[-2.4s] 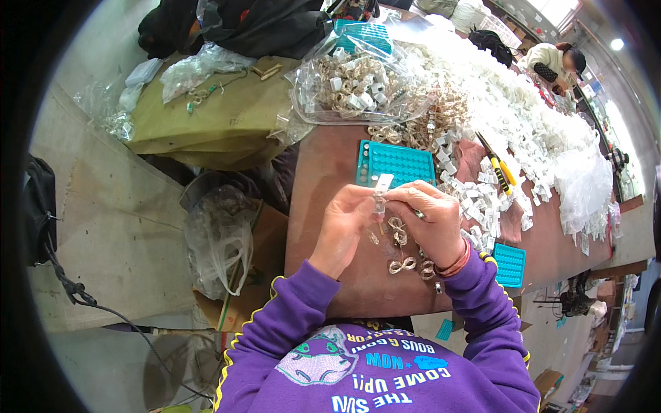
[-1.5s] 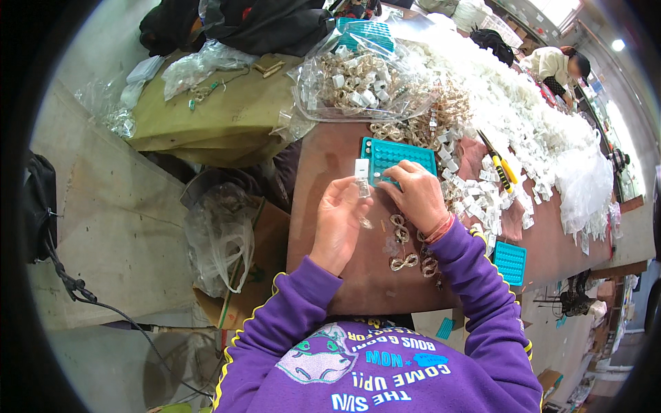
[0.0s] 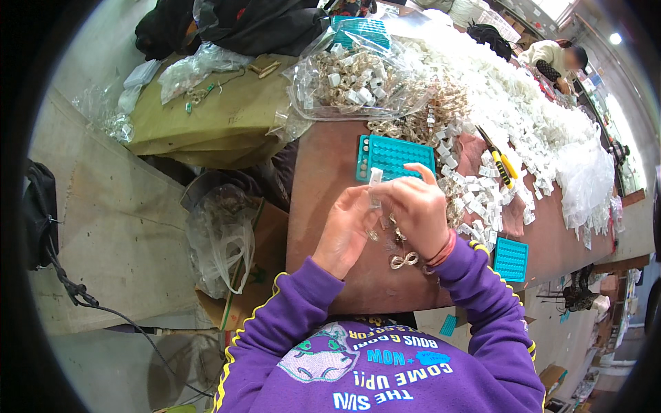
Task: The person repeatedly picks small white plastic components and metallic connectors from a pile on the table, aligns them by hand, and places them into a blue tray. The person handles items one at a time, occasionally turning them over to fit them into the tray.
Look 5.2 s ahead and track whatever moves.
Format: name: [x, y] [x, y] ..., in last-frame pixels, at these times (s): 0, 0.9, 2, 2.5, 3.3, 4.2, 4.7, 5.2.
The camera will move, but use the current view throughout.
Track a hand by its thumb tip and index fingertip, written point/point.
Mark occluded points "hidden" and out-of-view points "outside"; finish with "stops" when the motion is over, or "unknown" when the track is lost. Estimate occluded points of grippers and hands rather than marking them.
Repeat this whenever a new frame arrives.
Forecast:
white plastic battery case with coiled light wire: [375, 187] [373, 203] [381, 204] [381, 205] [377, 193] [362, 184] [377, 194] [387, 208]
left hand: [362, 193]/[366, 188] [355, 191]/[378, 185] [368, 200]/[377, 189] [373, 199]/[389, 192] [364, 192]/[374, 183] [352, 187]/[354, 175] [367, 192]/[372, 183] [377, 198]/[389, 192]
right hand: [385, 201]/[376, 190] [377, 215]/[372, 192] [392, 207]/[381, 195] [386, 215]/[383, 197] [388, 204]/[385, 188] [391, 210]/[395, 211] [398, 199]/[398, 194] [402, 207]/[395, 199]

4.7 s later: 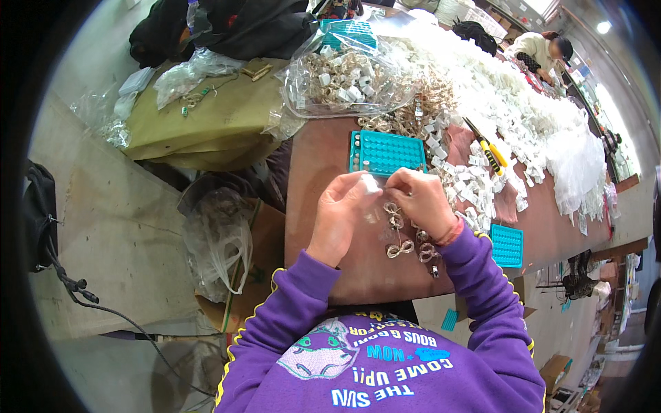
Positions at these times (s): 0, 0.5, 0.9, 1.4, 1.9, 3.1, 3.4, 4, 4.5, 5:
white plastic battery case with coiled light wire: [370, 185] [380, 197] [384, 199] [383, 199] [381, 199] hidden hidden hidden hidden hidden
white hinged plastic battery case: hidden hidden hidden hidden hidden hidden [439, 137] [368, 188] [371, 204] [378, 192]
coiled light wire with metal connector: hidden hidden hidden hidden hidden hidden hidden hidden [438, 170] [413, 198]
left hand: [360, 184]/[365, 175] [371, 188]/[381, 183] [375, 194]/[384, 186] [377, 193]/[384, 187] [373, 193]/[384, 187] [434, 151]/[436, 144] [439, 142]/[435, 131] [363, 191]/[366, 184] [382, 206]/[374, 192] [387, 207]/[379, 187]
right hand: [391, 190]/[390, 185] [395, 195]/[387, 187] [397, 204]/[383, 185] [400, 198]/[401, 192] [392, 198]/[396, 196] [435, 254]/[435, 251] [450, 243]/[450, 240] [429, 152]/[423, 150] [448, 170]/[443, 164] [415, 200]/[414, 192]

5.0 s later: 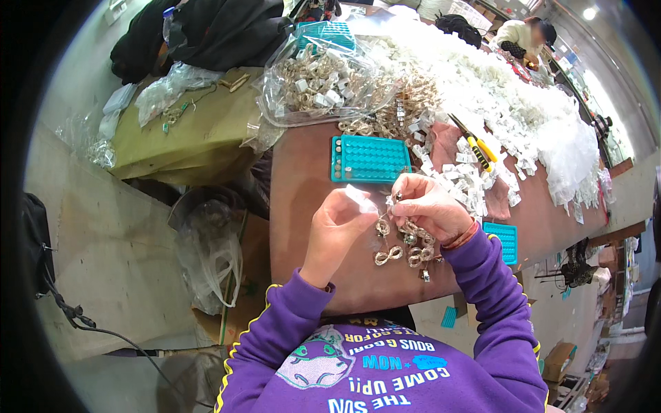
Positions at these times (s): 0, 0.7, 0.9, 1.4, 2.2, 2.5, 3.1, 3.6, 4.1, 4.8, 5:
white hinged plastic battery case: [360, 199] [360, 211] [360, 212] [358, 209] [364, 196] [370, 200] [369, 203] [365, 203] [361, 198] [326, 187] [329, 187]
coiled light wire with metal connector: [397, 204] [385, 219] [386, 220] [388, 225] [385, 231] [387, 238] [397, 230] [397, 226] [386, 224] [344, 217] [344, 218]
left hand: [371, 215]/[362, 193] [378, 219]/[378, 213] [378, 221]/[378, 216] [374, 219]/[378, 208] [364, 214]/[360, 200] [372, 215]/[365, 207] [370, 216]/[364, 210] [369, 214]/[359, 208] [358, 207]/[352, 204] [319, 192]/[323, 189] [321, 192]/[325, 190]
right hand: [398, 206]/[398, 198] [390, 216]/[384, 218] [390, 215]/[385, 219] [392, 215]/[386, 219] [384, 210]/[377, 211] [381, 218]/[380, 217] [387, 217]/[385, 220] [383, 228]/[384, 220] [371, 225]/[371, 223] [355, 154]/[355, 150] [352, 171]/[355, 164]

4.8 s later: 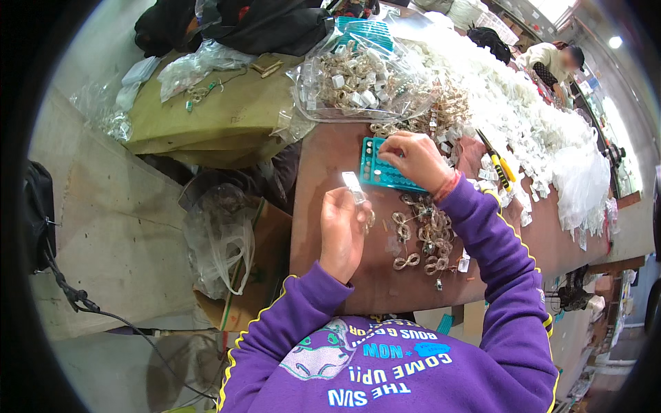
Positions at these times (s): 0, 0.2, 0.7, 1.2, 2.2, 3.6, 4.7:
white hinged plastic battery case: [354, 188] [357, 188] [355, 185] [351, 184] [372, 185] [379, 191] [357, 188]
coiled light wire with metal connector: [369, 219] [368, 220] [371, 215] [367, 214] [376, 224] [377, 232] [359, 221]
empty teal plastic battery tray: [400, 167] [399, 163] [404, 160] [404, 160] [404, 160] [404, 160] [504, 173]
left hand: [346, 191]/[351, 189] [348, 192]/[351, 190] [347, 189]/[350, 187] [344, 188]/[348, 186] [364, 192]/[366, 187] [368, 196]/[374, 193] [346, 189]/[351, 186]
right hand: [384, 158]/[385, 153] [380, 174]/[383, 167] [385, 169]/[382, 165] [387, 165]/[386, 162] [380, 197]/[382, 190] [388, 208]/[380, 195] [517, 191]/[517, 187]

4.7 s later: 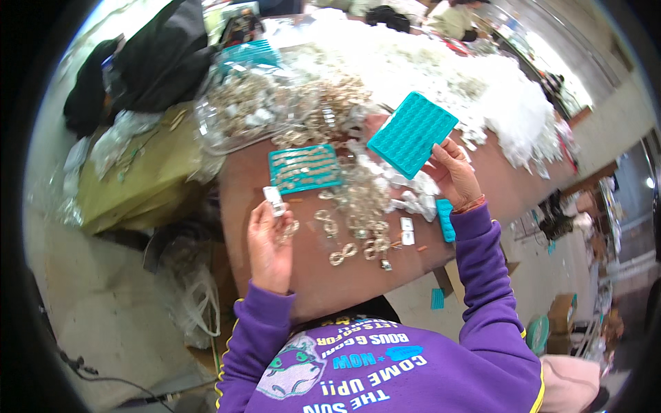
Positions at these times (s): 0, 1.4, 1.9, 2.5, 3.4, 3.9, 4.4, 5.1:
white hinged plastic battery case: [275, 201] [292, 199] [293, 197] [301, 198] [308, 202] [297, 211] [315, 212] [276, 201]
coiled light wire with metal connector: [287, 231] [305, 238] [306, 236] [314, 235] [314, 242] [307, 238] [319, 237] [295, 216]
empty teal plastic battery tray: [412, 134] hidden hidden [459, 217] stops
left hand: [264, 206]/[269, 201] [284, 206]/[287, 203] [285, 204]/[289, 200] [299, 209]/[300, 204] [294, 208]/[304, 198] [284, 209]/[299, 197] [308, 214]/[315, 202] [268, 204]/[266, 190]
right hand: [436, 147]/[435, 143] [337, 149]/[334, 143] [333, 148]/[332, 143] [312, 201]/[306, 194] [305, 195]/[304, 191] [306, 220]/[295, 203] [321, 222]/[313, 207] [332, 228]/[327, 223]

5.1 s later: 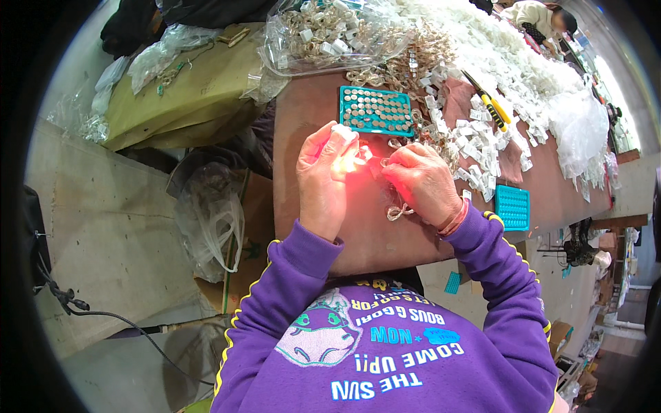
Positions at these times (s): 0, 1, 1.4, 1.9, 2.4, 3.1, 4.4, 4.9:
white hinged plastic battery case: [344, 135] [369, 140] [377, 141] [396, 165] [393, 167] [393, 171] hidden hidden
coiled light wire with metal connector: [362, 156] [372, 168] [372, 172] [386, 194] [383, 195] [383, 198] hidden hidden
left hand: [335, 137]/[335, 121] [362, 138]/[362, 127] [367, 138]/[371, 128] [383, 156]/[396, 150] [380, 158]/[394, 152] [384, 162]/[397, 157] [417, 105]/[421, 97] [423, 100]/[425, 99]
right hand: [394, 180]/[390, 173] [400, 254]/[400, 251] [398, 245]/[398, 242] [418, 156]/[414, 156] [404, 161]/[407, 159] [405, 167]/[408, 165] [460, 228]/[461, 227] [464, 229]/[465, 228]

